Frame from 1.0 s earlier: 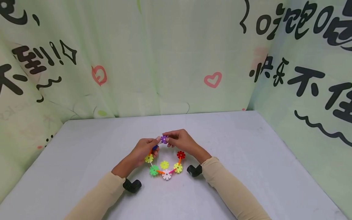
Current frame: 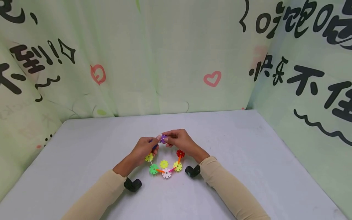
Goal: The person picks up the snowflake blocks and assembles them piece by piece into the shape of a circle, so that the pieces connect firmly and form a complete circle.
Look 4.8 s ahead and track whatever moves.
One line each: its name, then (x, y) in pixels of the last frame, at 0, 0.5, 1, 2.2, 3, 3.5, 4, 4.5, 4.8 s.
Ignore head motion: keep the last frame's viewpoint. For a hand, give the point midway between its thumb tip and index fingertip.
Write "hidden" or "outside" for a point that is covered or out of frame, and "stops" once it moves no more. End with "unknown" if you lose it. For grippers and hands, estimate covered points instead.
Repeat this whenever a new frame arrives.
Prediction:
multicolored snowflake block chain: (154, 169) (154, 170) (154, 174) (151, 180) (152, 180) (154, 179) stops
purple snowflake block: (163, 139) (163, 139) (157, 142) (156, 147) (157, 147) (160, 146) stops
yellow snowflake block: (164, 164) (164, 164) (164, 164) (163, 165) (166, 159) (167, 146) stops
right hand: (169, 137) (171, 138) (170, 153) (168, 164) (170, 156) (172, 144) (174, 142) (174, 146) (174, 147)

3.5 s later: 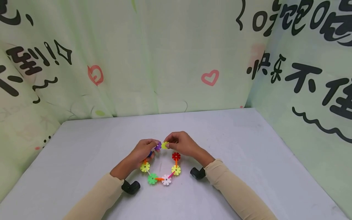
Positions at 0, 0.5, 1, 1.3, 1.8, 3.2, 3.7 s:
multicolored snowflake block chain: (153, 179) (154, 179) (155, 178) (155, 178) (155, 178) (158, 161) (160, 162)
purple snowflake block: (158, 146) (159, 146) (159, 146) (158, 147) (158, 146) (151, 134) (155, 135)
yellow snowflake block: (166, 145) (166, 143) (165, 145) (165, 145) (164, 144) (156, 131) (161, 132)
left hand: (164, 143) (166, 142) (165, 142) (165, 142) (165, 142) (157, 129) (162, 130)
right hand: (170, 144) (172, 142) (172, 146) (172, 147) (171, 145) (174, 132) (174, 133)

